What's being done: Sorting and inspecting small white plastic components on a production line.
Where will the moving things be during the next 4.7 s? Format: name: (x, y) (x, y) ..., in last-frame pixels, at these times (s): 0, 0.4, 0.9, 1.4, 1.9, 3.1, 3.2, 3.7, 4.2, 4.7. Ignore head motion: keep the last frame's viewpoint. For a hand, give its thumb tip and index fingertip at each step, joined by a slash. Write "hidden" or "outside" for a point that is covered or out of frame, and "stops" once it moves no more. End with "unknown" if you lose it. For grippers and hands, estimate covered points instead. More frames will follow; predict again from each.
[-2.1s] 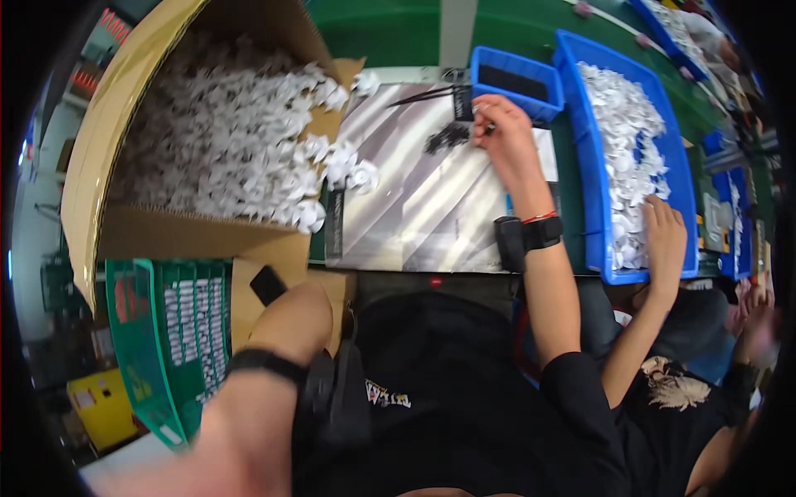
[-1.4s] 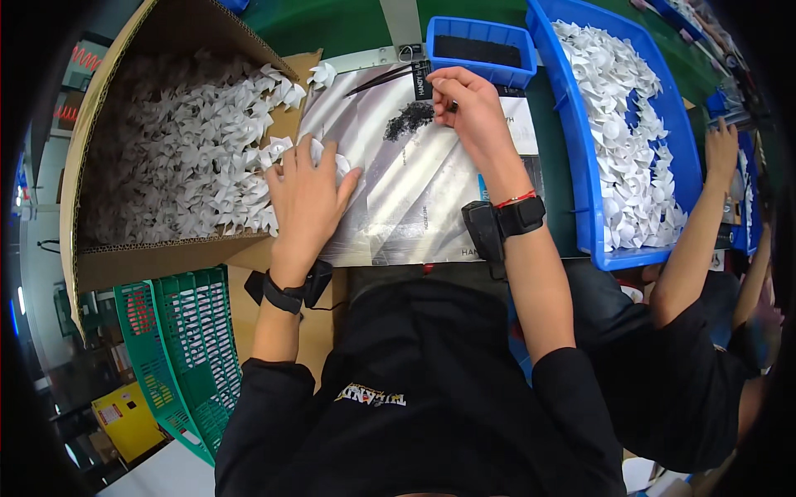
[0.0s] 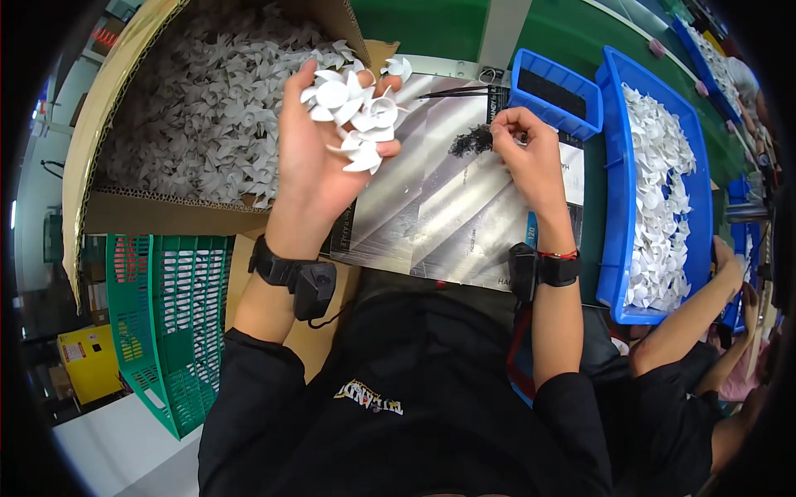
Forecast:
bunch of white plastic fan blades: (354, 114) (469, 105) (472, 111) (466, 113) (457, 119) (446, 92) (452, 87) (481, 105) (502, 127) (498, 135)
left hand: (310, 65)/(364, 82) (446, 55)/(488, 82) (442, 63)/(483, 92) (440, 68)/(480, 97) (441, 73)/(478, 100) (451, 62)/(453, 63) (465, 65)/(462, 61) (511, 115)/(497, 93) (517, 147)/(516, 111) (507, 144)/(511, 115)
right hand: (494, 128)/(494, 128) (499, 119)/(496, 117) (499, 120)/(497, 116) (493, 126)/(493, 125) (491, 137)/(489, 134) (478, 159)/(482, 157) (481, 161)/(486, 159) (520, 130)/(519, 133) (511, 129)/(515, 125) (509, 134)/(510, 129)

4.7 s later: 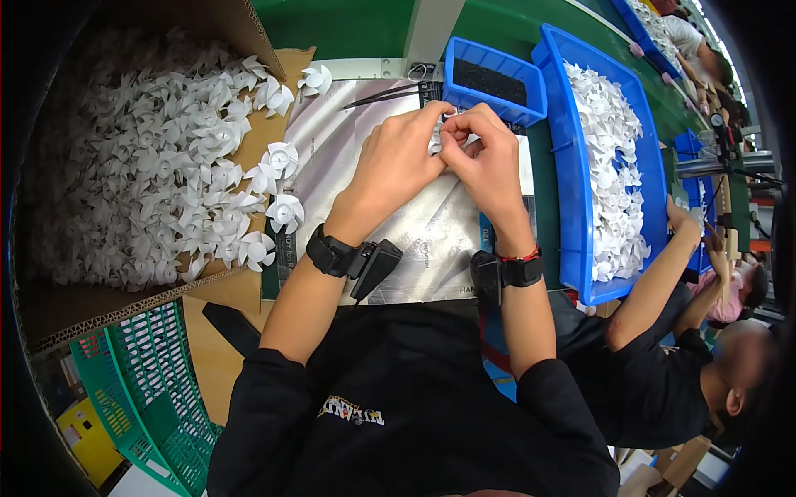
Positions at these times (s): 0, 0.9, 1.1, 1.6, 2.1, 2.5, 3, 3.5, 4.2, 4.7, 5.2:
bunch of white plastic fan blades: (438, 137) (348, 98) (353, 94) (377, 99) (393, 109) (417, 129) (416, 132) (430, 138) hidden hidden hidden
pair of white plastic fan blades: (315, 80) (315, 80) (315, 80) (315, 80) (315, 80) (315, 80) (315, 80) (315, 80) (316, 79) (307, 88) (412, 119)
left hand: (449, 146)/(451, 113) (348, 70)/(363, 63) (345, 70)/(366, 63) (369, 73)/(395, 64) (384, 80)/(415, 71) (416, 93)/(453, 88) (418, 95)/(453, 92) (434, 94)/(458, 101) (321, 91)/(316, 67) (317, 99)/(307, 83) (401, 81)/(425, 85)
right hand: (450, 135)/(451, 129) (418, 166)/(418, 161) (415, 163)/(415, 157) (421, 169)/(424, 164) (439, 141)/(436, 140) (438, 127)/(435, 122) (431, 131)/(427, 126) (454, 140)/(448, 130) (409, 168)/(410, 163) (412, 171)/(414, 165) (445, 127)/(444, 123)

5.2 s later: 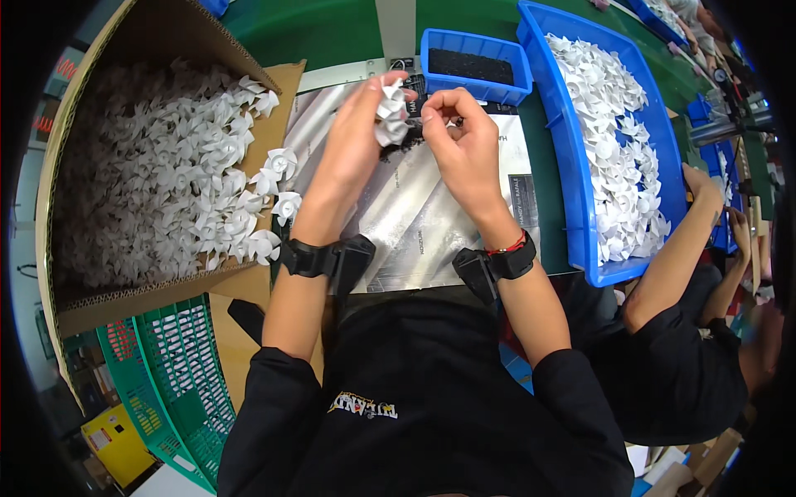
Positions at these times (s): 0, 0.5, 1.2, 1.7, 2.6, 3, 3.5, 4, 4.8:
pair of white plastic fan blades: (392, 112) (403, 123) (401, 123) (399, 123) (363, 99) (362, 95) (399, 112) (408, 107) (402, 111)
left hand: (375, 78)/(404, 79) (385, 88)/(426, 97) unknown
right hand: (424, 114)/(424, 111) (417, 120)/(419, 116) (418, 126)/(419, 120) (417, 131)/(418, 125) (416, 154)/(413, 149) (406, 163)/(411, 157) (428, 107)/(429, 103) (427, 110)/(428, 105) (437, 117)/(434, 112)

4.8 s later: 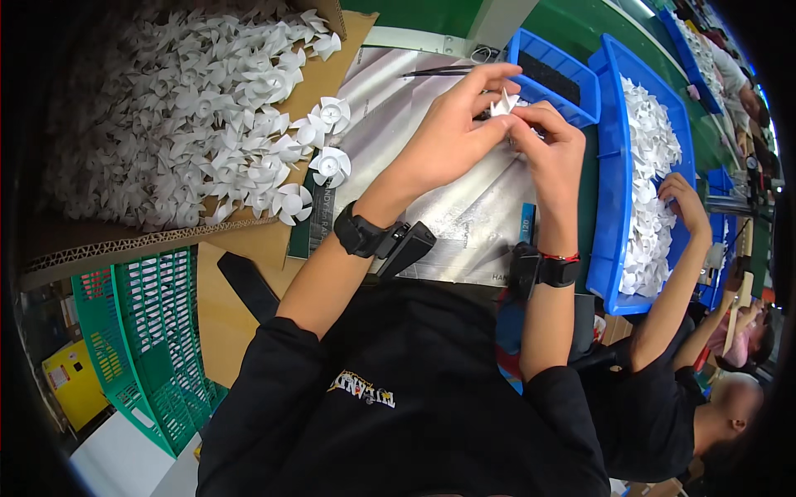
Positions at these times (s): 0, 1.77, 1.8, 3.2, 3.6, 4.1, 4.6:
handful of white plastic fan blades: (327, 134) (327, 134) (327, 134) (337, 97) (352, 41) (422, 44) (422, 50)
left hand: (513, 117)/(522, 78) (378, 157)/(362, 111) (381, 157)/(366, 110) (389, 111)/(368, 67) (387, 5)/outside (414, 13)/(445, 16) (407, 19)/(423, 19)
right hand: (520, 120)/(517, 115) (521, 114)/(517, 118) (520, 114)/(516, 118) (521, 113)/(516, 121) (519, 120)/(518, 121) (524, 112)/(517, 114) (487, 117)/(488, 114)

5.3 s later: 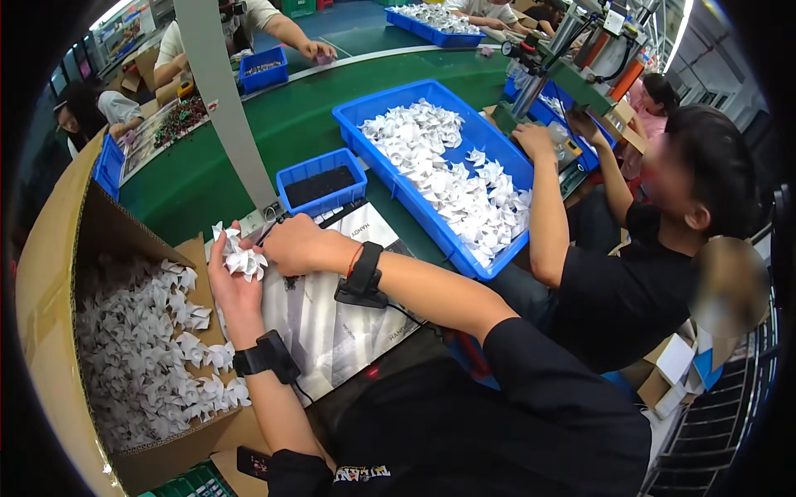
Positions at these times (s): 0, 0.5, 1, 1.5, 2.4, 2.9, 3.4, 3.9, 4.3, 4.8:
handful of white plastic fan blades: (241, 256) (246, 260) (246, 257) (246, 257) (249, 254) (254, 244) (254, 251) (260, 233) (286, 233) (302, 236)
left hand: (223, 234)/(236, 222) (234, 234)/(231, 222) (234, 232)/(232, 221) (235, 232)/(232, 223) (241, 232)/(235, 221) (263, 230)/(249, 216) (264, 238)/(250, 224) (273, 225)/(258, 213) (298, 242)/(280, 219) (315, 245)/(301, 209)
right hand: (288, 265)/(288, 258) (343, 258)/(344, 252) (359, 256)/(356, 252) (351, 257)/(351, 254) (366, 260)/(366, 256) (366, 257)/(365, 252) (363, 260)/(360, 255) (375, 246)/(372, 243) (370, 263)/(369, 260) (315, 229)/(317, 228)

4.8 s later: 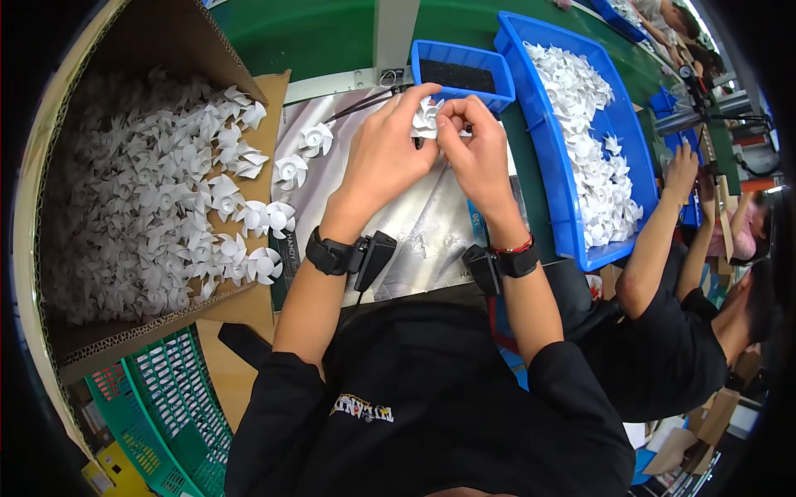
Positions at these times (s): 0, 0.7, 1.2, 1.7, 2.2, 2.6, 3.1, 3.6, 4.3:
handful of white plastic fan blades: (425, 119) (412, 123) (385, 112) (392, 98) (401, 112) (410, 124) (420, 125) (421, 127) (409, 131)
left hand: (436, 137)/(439, 90) (428, 134)/(435, 94) (404, 117)/(397, 76) (411, 96)/(402, 69) (419, 113)/(410, 79) (427, 132)/(421, 90) (429, 140)/(420, 90) (427, 144)/(421, 91) (416, 143)/(409, 92)
right hand: (443, 119)/(444, 119) (427, 130)/(430, 125) (511, 105)/(499, 102) (470, 161)/(473, 157) (448, 138)/(449, 135) (427, 126)/(429, 123) (429, 124)/(431, 122) (429, 127)/(430, 124) (421, 128)/(425, 124)

